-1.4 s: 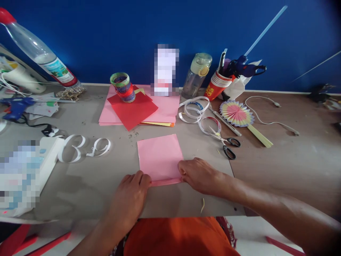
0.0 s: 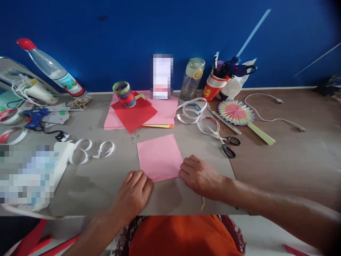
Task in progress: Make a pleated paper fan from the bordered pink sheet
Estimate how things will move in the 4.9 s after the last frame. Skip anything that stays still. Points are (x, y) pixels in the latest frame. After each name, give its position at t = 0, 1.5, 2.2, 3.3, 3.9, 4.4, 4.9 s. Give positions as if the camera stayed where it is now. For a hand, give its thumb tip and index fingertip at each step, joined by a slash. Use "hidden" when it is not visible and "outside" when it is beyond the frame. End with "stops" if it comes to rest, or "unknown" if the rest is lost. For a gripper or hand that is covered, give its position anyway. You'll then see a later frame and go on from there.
pink paper sheet with red and yellow borders: (159, 158) (170, 203) (167, 205) (164, 202) (165, 201) (163, 200) (162, 200)
left hand: (147, 182)/(150, 184) (143, 175)/(146, 180) (143, 181)/(148, 181) (141, 180)/(145, 169) (144, 176)/(148, 176) (143, 176)/(147, 174) (146, 172)/(148, 176)
right hand: (184, 174)/(187, 179) (188, 166)/(186, 169) (188, 173)/(188, 179) (197, 180)/(189, 181) (197, 164)/(185, 162) (184, 166)/(184, 171) (183, 167)/(183, 169)

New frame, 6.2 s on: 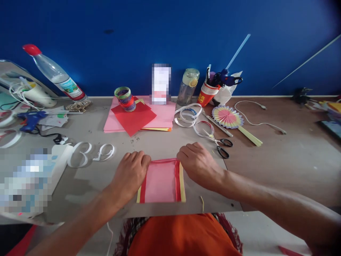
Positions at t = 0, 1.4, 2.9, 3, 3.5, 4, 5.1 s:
pink paper sheet with red and yellow borders: (161, 181) (158, 161) (155, 160) (155, 160) (155, 161) (155, 161) (163, 166)
left hand: (141, 163)/(145, 165) (146, 181)/(148, 186) (138, 186)/(146, 187) (136, 188)/(145, 187) (138, 187)/(145, 187) (145, 186)/(150, 186) (148, 184)/(151, 187)
right hand: (185, 159)/(183, 163) (183, 173)/(182, 177) (183, 172)/(184, 170) (183, 171)/(184, 170) (184, 170)/(183, 170) (184, 173)/(183, 176) (192, 169)/(192, 176)

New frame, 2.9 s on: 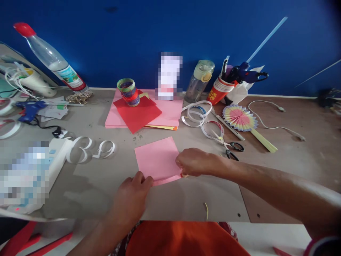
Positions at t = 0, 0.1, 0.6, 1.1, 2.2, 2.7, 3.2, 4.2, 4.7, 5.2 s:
pink paper sheet with red and yellow borders: (158, 161) (157, 161) (157, 161) (158, 162) (167, 170) (182, 241) (172, 208) (169, 209) stops
left hand: (138, 188)/(147, 188) (136, 190)/(146, 188) (138, 189)/(146, 188) (146, 189)/(151, 189) (149, 189)/(153, 192) (149, 195)/(146, 204) (149, 181)/(149, 185) (147, 181)/(148, 187) (145, 186)/(150, 189) (140, 193)/(153, 186)
right hand: (187, 175)/(188, 173) (188, 175)/(188, 174) (189, 174)/(188, 173) (189, 177)/(187, 180) (199, 176)/(199, 184) (207, 188)/(206, 191) (189, 173)/(188, 175) (190, 175)/(188, 178) (190, 183)/(188, 185) (197, 192)/(192, 190)

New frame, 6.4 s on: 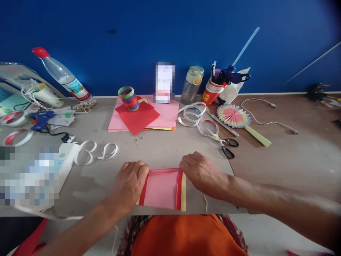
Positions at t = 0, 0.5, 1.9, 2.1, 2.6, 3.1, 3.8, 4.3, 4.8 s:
pink paper sheet with red and yellow borders: (162, 188) (163, 151) (161, 161) (160, 161) (159, 161) (160, 161) (163, 163) (173, 206) (164, 197)
left hand: (141, 171)/(147, 173) (144, 171)/(148, 173) (145, 177)/(149, 181) (145, 177)/(148, 182) (141, 181)/(148, 183) (146, 181)/(150, 184) (148, 181)/(149, 185) (149, 181)/(147, 187) (146, 175)/(146, 181)
right hand: (190, 168)/(185, 171) (188, 166)/(186, 168) (185, 171)/(185, 173) (184, 171)/(185, 172) (184, 170)/(184, 170) (190, 172)/(186, 176) (189, 169)/(188, 174) (191, 168)/(192, 173) (182, 171)/(182, 172)

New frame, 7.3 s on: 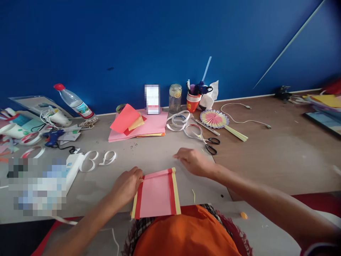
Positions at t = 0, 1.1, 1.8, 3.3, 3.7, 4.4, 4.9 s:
pink paper sheet with red and yellow borders: (156, 193) (157, 161) (159, 137) (154, 137) (154, 154) (154, 159) (153, 156)
left hand: (140, 177)/(140, 183) (135, 163)/(137, 165) (145, 148)/(149, 144) (137, 145)/(137, 148) (139, 164)/(143, 167) (146, 172)/(149, 173) (145, 169)/(148, 173)
right hand: (183, 162)/(176, 164) (174, 147)/(171, 138) (164, 148)/(159, 135) (165, 148)/(157, 131) (168, 165)/(164, 156) (168, 176)/(166, 166) (175, 164)/(166, 158)

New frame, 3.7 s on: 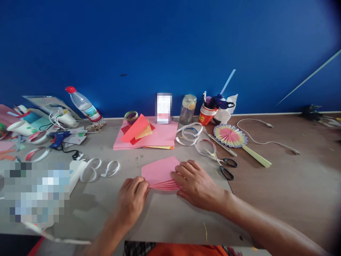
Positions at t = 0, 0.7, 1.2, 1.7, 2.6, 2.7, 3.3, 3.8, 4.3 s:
pink paper sheet with red and yellow borders: (161, 174) (161, 178) (160, 175) (160, 176) (161, 179) (162, 180) (162, 182) stops
left hand: (144, 184)/(148, 189) (151, 194)/(154, 195) (151, 190)/(153, 194) (153, 191)/(155, 196) (156, 196)/(156, 203) (155, 197)/(157, 203) (147, 202)/(150, 200) stops
right hand: (177, 188)/(173, 178) (177, 203)/(175, 189) (186, 188)/(175, 180) (179, 185)/(179, 188) (181, 191)/(180, 194) (180, 191)/(181, 196) (180, 194)/(180, 199) (181, 191)/(182, 198) (181, 196)/(185, 202)

